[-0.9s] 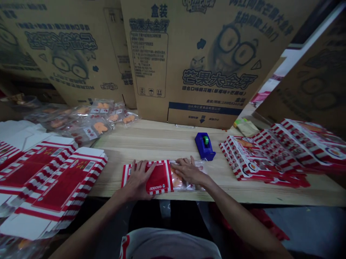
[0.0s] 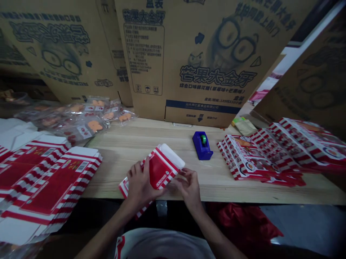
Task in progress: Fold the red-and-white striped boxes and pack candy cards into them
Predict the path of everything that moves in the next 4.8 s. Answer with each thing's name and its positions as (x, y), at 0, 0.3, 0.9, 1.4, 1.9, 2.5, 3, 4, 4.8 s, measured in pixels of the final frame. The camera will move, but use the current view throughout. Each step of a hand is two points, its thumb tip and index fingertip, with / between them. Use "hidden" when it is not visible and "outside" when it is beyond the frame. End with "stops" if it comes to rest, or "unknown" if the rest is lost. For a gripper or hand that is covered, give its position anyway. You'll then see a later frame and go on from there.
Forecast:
red-and-white striped box: (152, 175) (168, 207) (167, 220) (164, 221) (164, 222) (173, 217) (172, 215) (182, 229) (235, 162)
left hand: (163, 186)/(149, 159) (159, 189)/(154, 170) (158, 184)/(152, 183) (153, 187)/(154, 188) (155, 190)/(156, 191) (165, 185)/(164, 188) (163, 183)/(162, 185) (178, 197)/(179, 198) unknown
right hand: (176, 177)/(185, 174) (181, 183)/(183, 171) (179, 184)/(178, 178) (173, 185)/(171, 183) (174, 188)/(174, 188) (209, 147)/(209, 151) (211, 158)/(209, 159) (185, 196)/(186, 195) unknown

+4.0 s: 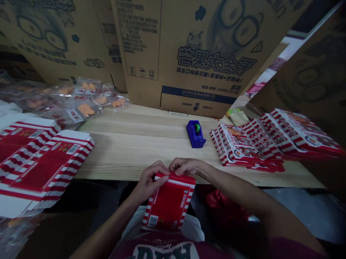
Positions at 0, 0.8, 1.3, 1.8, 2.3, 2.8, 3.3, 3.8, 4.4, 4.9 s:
red-and-white striped box: (169, 202) (223, 149) (246, 126) (239, 139) stops
red-and-white striped box: (43, 169) hidden hidden (109, 155) (158, 170) (160, 165) (156, 184) (157, 186) (159, 190) (160, 193)

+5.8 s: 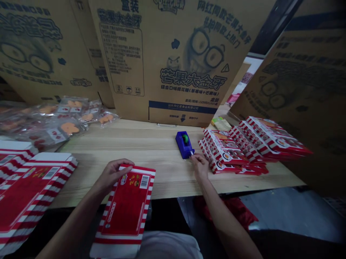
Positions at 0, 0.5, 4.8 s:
red-and-white striped box: (126, 209) (128, 218) hidden
left hand: (133, 168)/(132, 166) (149, 176)/(148, 176) (10, 101)/(8, 105)
right hand: (193, 154)/(192, 156) (157, 178)/(161, 181) (66, 117)/(70, 116)

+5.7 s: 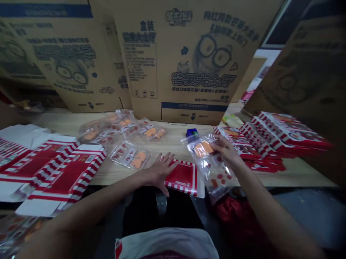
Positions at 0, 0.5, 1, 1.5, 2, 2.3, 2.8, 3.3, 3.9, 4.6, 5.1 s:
red-and-white striped box: (181, 176) (172, 177) (164, 185) (162, 187) (169, 185) (169, 200) (171, 203) (171, 206) (170, 201) (175, 201) (175, 201)
candy card in clear wrapper: (212, 165) (219, 189) (201, 179) (193, 177) hidden hidden hidden hidden hidden hidden hidden
left hand: (166, 197)/(177, 162) (169, 193)/(172, 165) (161, 204)/(167, 173) (163, 204)/(165, 174) (167, 184)/(155, 163) (160, 184)/(157, 169) (165, 179)/(164, 183) (164, 180)/(165, 183) (164, 175)/(164, 179) (168, 176)/(169, 180) (170, 177)/(168, 181)
right hand: (209, 143)/(210, 140) (209, 164)/(204, 158) (185, 174)/(176, 171) (201, 169)/(199, 164) (183, 174)/(189, 170) (184, 181)/(184, 172) (183, 180)/(183, 181) (182, 179)/(178, 179) (180, 174)/(182, 178) (201, 142)/(201, 145) (202, 148)/(201, 151)

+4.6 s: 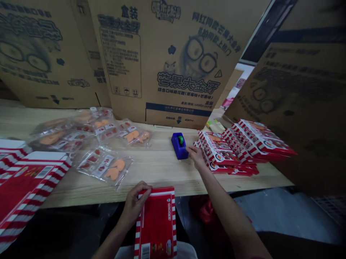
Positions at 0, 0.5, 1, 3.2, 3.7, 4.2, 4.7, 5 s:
red-and-white striped box: (156, 223) (156, 223) (156, 233) (222, 138) (217, 149) stops
red-and-white striped box: (19, 193) (19, 193) (19, 193) (19, 193) (6, 198) outside (125, 190) (146, 198)
right hand: (187, 147)/(187, 150) (187, 154)/(186, 157) (186, 157)/(187, 161) (232, 152)/(231, 149) (214, 166)/(220, 156) (170, 172)/(169, 166) (131, 199)/(130, 183) (158, 194)/(155, 192)

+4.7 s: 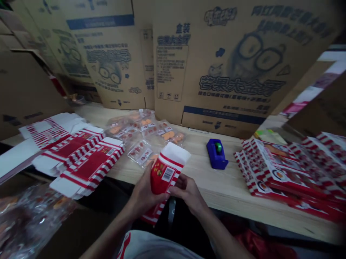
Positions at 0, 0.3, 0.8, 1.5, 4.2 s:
red-and-white striped box: (162, 180) (179, 194) (176, 211) (176, 219) (168, 208)
left hand: (167, 192)/(156, 162) (176, 183)/(175, 184) (168, 184)/(170, 172) (173, 181)/(172, 176) (175, 172)/(174, 172)
right hand: (168, 188)/(167, 175) (192, 195)/(188, 192) (189, 198)/(185, 196) (195, 189)/(193, 179) (219, 167)/(219, 171)

